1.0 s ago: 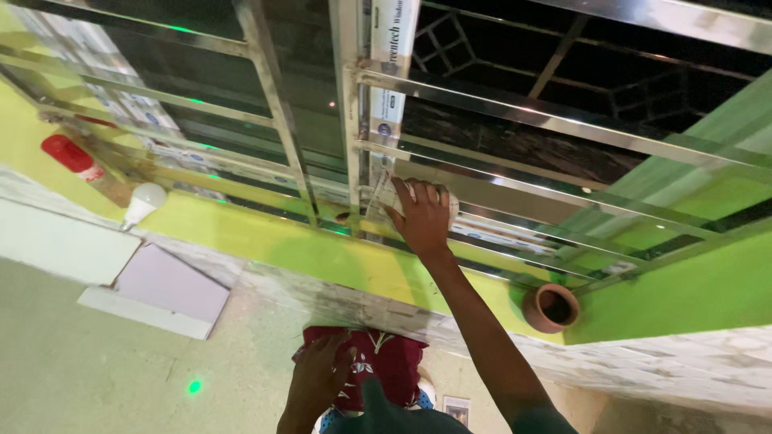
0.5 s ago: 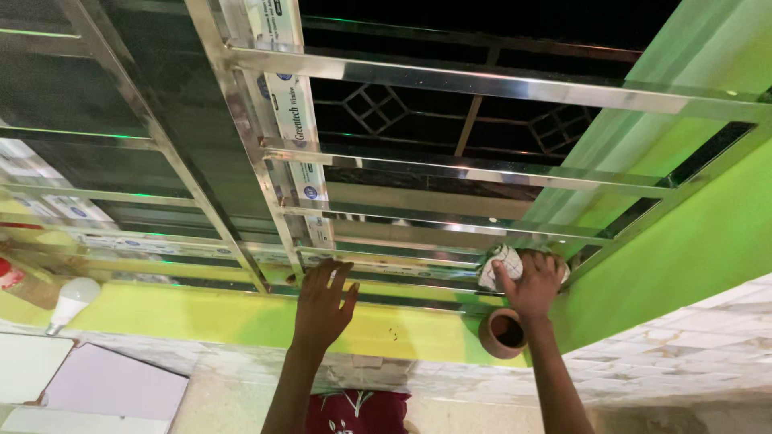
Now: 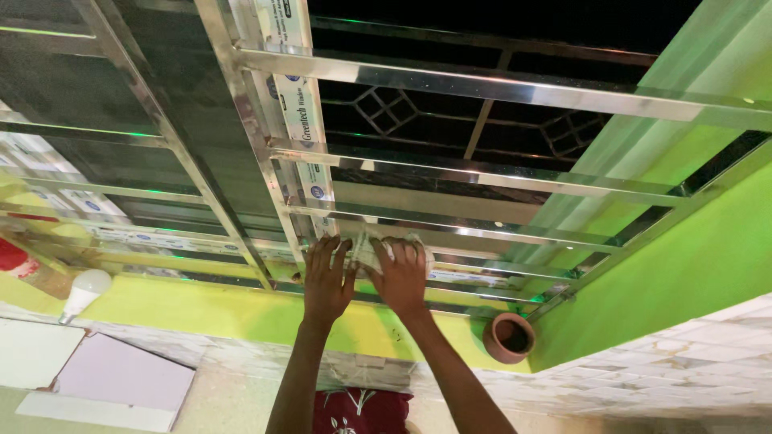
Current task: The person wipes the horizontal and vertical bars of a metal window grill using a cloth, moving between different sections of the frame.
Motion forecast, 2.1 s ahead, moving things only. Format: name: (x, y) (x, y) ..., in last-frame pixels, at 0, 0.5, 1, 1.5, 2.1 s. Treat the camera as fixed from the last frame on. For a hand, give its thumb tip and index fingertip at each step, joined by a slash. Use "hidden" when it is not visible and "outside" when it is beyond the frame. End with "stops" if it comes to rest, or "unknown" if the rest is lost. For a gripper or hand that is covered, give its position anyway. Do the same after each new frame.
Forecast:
white checkered cloth: (388, 253) (519, 259) (391, 242) (500, 253) (639, 265)
right hand: (364, 264)/(377, 238) (495, 254)/(517, 246) (368, 245)/(386, 223) (480, 265)/(495, 242) (676, 290)/(660, 256)

